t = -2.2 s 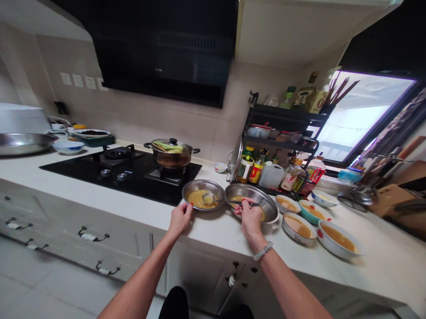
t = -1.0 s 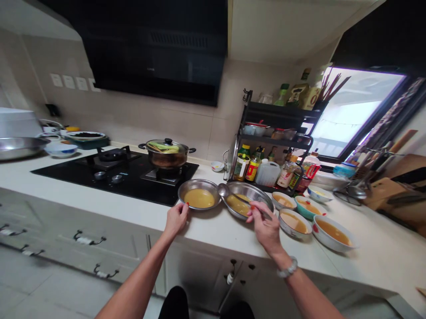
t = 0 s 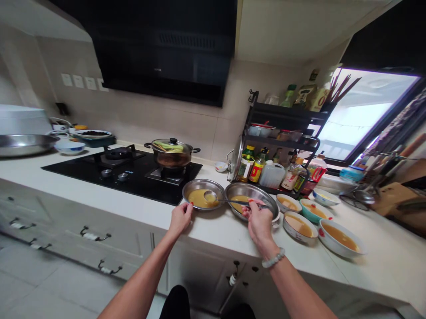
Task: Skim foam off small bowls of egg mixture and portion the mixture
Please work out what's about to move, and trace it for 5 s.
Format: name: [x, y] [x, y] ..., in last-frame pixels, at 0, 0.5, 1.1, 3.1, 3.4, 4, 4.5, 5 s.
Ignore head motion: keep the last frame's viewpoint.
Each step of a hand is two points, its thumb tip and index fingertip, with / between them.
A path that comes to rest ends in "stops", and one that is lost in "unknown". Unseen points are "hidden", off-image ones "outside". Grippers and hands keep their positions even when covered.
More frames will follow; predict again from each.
metal ladle with dark handle: [235, 201] [274, 205] [229, 203] [245, 202] [225, 205] [232, 204] [251, 198] [270, 205]
right hand: [249, 198]/[251, 200] [285, 205]/[284, 204] [236, 208]/[232, 204] [256, 216]/[252, 210] [231, 210]/[227, 207] [245, 201]/[246, 203] [265, 197]/[267, 198] [280, 211]/[277, 207]

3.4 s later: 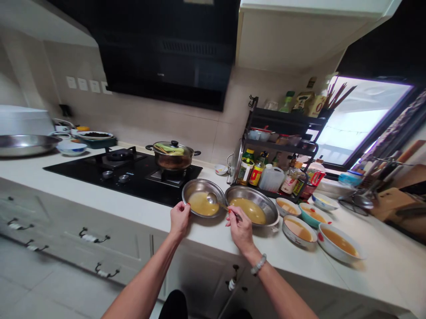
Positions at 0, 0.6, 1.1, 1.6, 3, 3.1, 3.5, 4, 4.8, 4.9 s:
metal ladle with dark handle: [225, 207] [231, 207] [251, 202] [269, 209] [257, 202] [264, 203] [262, 209] [227, 209] [264, 204] [272, 206]
right hand: [231, 212]/[227, 210] [245, 204]/[245, 206] [264, 200]/[266, 201] [279, 214]/[276, 211] [271, 200]/[273, 202] [280, 201]/[280, 203] [269, 220]/[265, 216] [237, 207]/[236, 207] [279, 203]/[281, 204] [285, 204]/[285, 206]

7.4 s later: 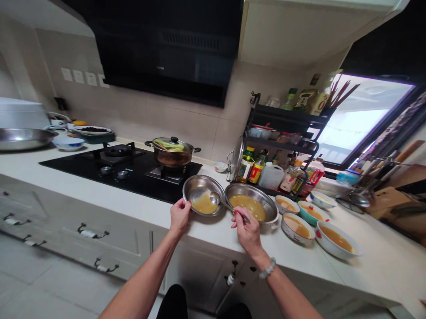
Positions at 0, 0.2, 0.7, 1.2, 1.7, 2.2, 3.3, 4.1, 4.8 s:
metal ladle with dark handle: [228, 207] [229, 208] [235, 205] [270, 204] [254, 204] [230, 210] [267, 206] [231, 209] [239, 206]
right hand: [236, 214]/[232, 211] [240, 207]/[238, 207] [250, 201]/[252, 203] [283, 201]/[284, 203] [265, 214]/[261, 209] [244, 206]/[244, 209] [277, 208]/[275, 205] [243, 207]/[243, 209] [255, 203]/[257, 204]

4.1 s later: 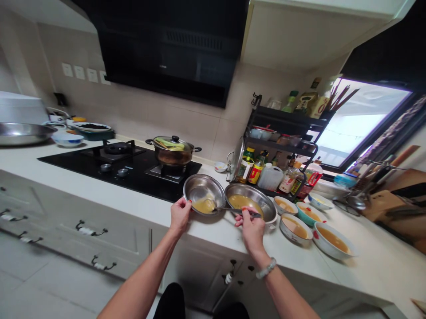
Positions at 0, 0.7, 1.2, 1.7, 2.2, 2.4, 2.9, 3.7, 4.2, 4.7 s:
metal ladle with dark handle: [231, 209] [239, 206] [270, 205] [243, 208] [231, 210] [232, 210] [252, 205] [243, 211] [231, 216] [231, 217]
right hand: [243, 207]/[243, 209] [255, 203]/[257, 204] [281, 204]/[281, 205] [254, 216]/[251, 211] [246, 208]/[245, 210] [248, 206]/[249, 208] [268, 203]/[269, 204] [252, 219]/[247, 213] [243, 214]/[240, 215] [237, 218]/[235, 216]

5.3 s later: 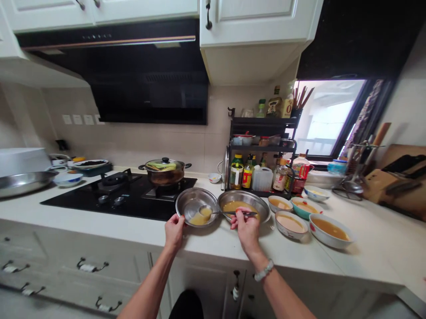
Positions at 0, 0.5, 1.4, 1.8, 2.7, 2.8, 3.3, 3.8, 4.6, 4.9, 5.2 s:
metal ladle with dark handle: [227, 213] [257, 205] [219, 219] [225, 214] [258, 207] [254, 208] [221, 217] [225, 214] [249, 211] [218, 217] [217, 218]
right hand: [238, 208]/[237, 210] [264, 201]/[263, 202] [227, 215]/[225, 215] [234, 209]/[236, 210] [265, 204]/[265, 203] [261, 210]/[259, 208] [224, 223]/[221, 221] [238, 210]/[241, 209] [250, 220]/[245, 217] [225, 223]/[220, 220] [224, 219]/[223, 218]

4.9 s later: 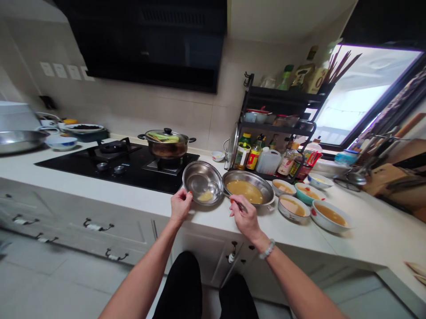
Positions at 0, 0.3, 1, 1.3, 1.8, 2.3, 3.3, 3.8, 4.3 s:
metal ladle with dark handle: [226, 196] [224, 197] [254, 184] [269, 188] [229, 195] [224, 196] [270, 198] [323, 218] [337, 222]
right hand: [233, 202]/[228, 199] [232, 198]/[231, 197] [265, 182]/[268, 183] [277, 188]/[276, 186] [237, 200]/[233, 196] [236, 188]/[238, 191] [278, 208]/[273, 204] [334, 227]/[329, 222] [358, 220]/[357, 225]

